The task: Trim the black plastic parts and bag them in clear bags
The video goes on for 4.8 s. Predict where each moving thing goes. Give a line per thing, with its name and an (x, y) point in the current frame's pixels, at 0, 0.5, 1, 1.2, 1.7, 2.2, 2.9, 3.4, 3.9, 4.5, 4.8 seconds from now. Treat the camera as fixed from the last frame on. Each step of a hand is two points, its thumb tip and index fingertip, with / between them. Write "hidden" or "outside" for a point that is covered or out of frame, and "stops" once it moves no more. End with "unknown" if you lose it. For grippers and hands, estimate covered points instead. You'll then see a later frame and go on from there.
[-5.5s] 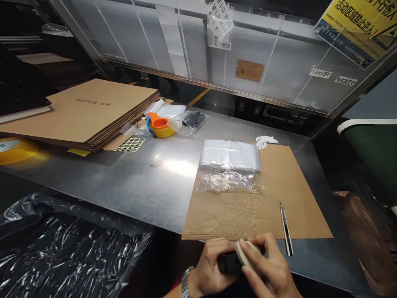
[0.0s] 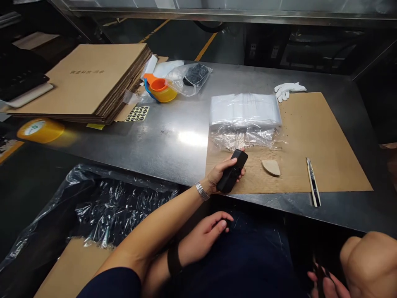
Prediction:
black plastic shell: (232, 171) (231, 176) (228, 174) (229, 175) (251, 193) (259, 199) (257, 221) (257, 220) (255, 215) (251, 191) (256, 188)
left hand: (228, 219)/(235, 214) (237, 164)/(245, 156) (231, 155)/(241, 152) (229, 154)/(241, 152) (243, 194)/(261, 176) (246, 203)/(267, 189) (247, 205)/(267, 228) (248, 201)/(265, 223) (249, 190)/(274, 215) (246, 174)/(251, 174) (252, 177)/(251, 170)

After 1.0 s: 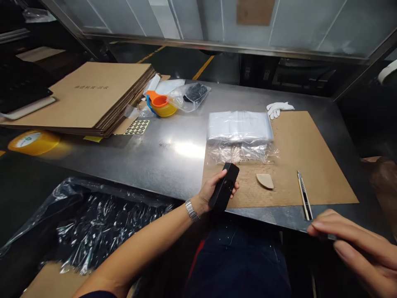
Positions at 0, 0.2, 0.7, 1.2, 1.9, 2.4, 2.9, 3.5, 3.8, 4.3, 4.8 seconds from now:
black plastic shell: (224, 188) (225, 189) (244, 208) (252, 214) (251, 236) (251, 235) (249, 230) (246, 205) (250, 202) (236, 206) (234, 207)
left hand: (227, 170)/(237, 166) (225, 169)/(236, 166) (238, 209)/(254, 191) (240, 219)/(259, 204) (241, 220)/(261, 243) (242, 216)/(259, 237) (243, 205)/(267, 229) (241, 188)/(246, 188) (246, 192)/(245, 185) (227, 180)/(246, 180) (223, 180)/(242, 181)
right hand: (332, 238)/(314, 227) (299, 206)/(290, 197) (264, 216)/(263, 193) (267, 221)/(263, 202) (263, 252)/(265, 232) (265, 251)/(264, 231) (266, 226)/(267, 222) (247, 222)/(255, 194) (257, 210)/(252, 195) (293, 192)/(291, 193) (301, 193)/(302, 195)

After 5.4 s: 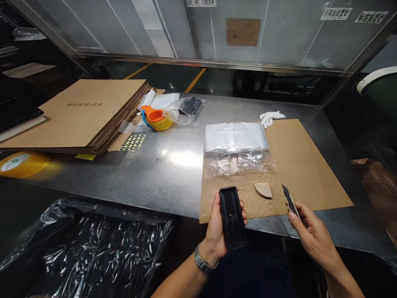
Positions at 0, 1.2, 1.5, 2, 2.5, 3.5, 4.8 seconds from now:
black plastic shell: (233, 219) (234, 219) (230, 215) (226, 211) (225, 212) (224, 200) (229, 206)
utility knife: (293, 209) (274, 233) (261, 252) hidden hidden (273, 251) (302, 245)
left hand: (221, 193)/(238, 190) (223, 194)/(238, 191) (217, 191)/(234, 187) (209, 191)/(226, 184) (209, 192)/(225, 184) (205, 181)/(224, 170) (215, 179)/(238, 182)
right hand: (290, 213)/(285, 205) (269, 231)/(266, 239) (256, 254)/(257, 271) unknown

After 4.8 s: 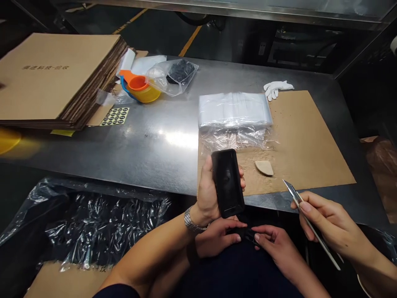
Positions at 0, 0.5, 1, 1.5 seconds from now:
utility knife: (312, 224) (306, 218) (302, 214) (303, 213)
right hand: (300, 206)/(292, 212) (294, 199)/(291, 210) (291, 196)/(286, 204) (293, 195)/(285, 200)

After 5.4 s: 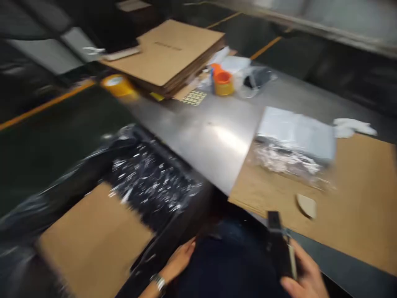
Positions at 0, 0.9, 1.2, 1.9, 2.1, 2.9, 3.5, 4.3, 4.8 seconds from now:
black plastic shell: (278, 247) (281, 216) (282, 216) (287, 217) (288, 217) (294, 221) (287, 217) (275, 210) (280, 213)
utility knife: (292, 259) (302, 287) (297, 284) (295, 281) (296, 281) (293, 283) (298, 285) (291, 268) (290, 267)
left hand: (202, 243)/(204, 241) (268, 189)/(289, 190) (267, 188)/(290, 191) (273, 191)/(293, 191) (273, 192)/(294, 191) (279, 202)/(299, 194) (268, 197)/(288, 188) (254, 194)/(274, 183) (256, 201)/(277, 186)
right hand: (273, 264)/(277, 239) (308, 294)/outside (300, 286)/outside (298, 286)/outside (300, 285)/outside (291, 281)/outside (298, 277)/(286, 297) (305, 285)/(292, 258) (306, 288)/(292, 258)

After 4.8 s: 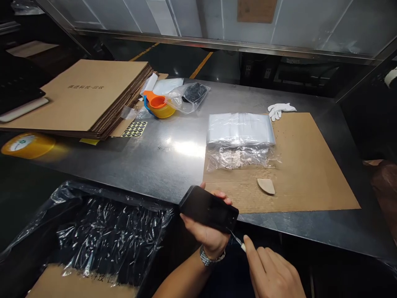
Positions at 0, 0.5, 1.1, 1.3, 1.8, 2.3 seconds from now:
black plastic shell: (209, 209) (213, 205) (221, 208) (221, 208) (223, 210) (227, 208)
utility knife: (244, 248) (255, 233) (258, 239) (258, 240) (258, 240) (263, 239)
left hand: (181, 210)/(206, 187) (191, 198)/(212, 183) (202, 191)/(223, 182) (202, 192)/(224, 182) (205, 193)/(226, 184) (211, 188)/(231, 183)
right hand: (257, 258)/(245, 238) (267, 247)/(255, 225) (266, 246)/(258, 227) (266, 247)/(257, 227) (266, 247)/(258, 227) (270, 245)/(260, 227)

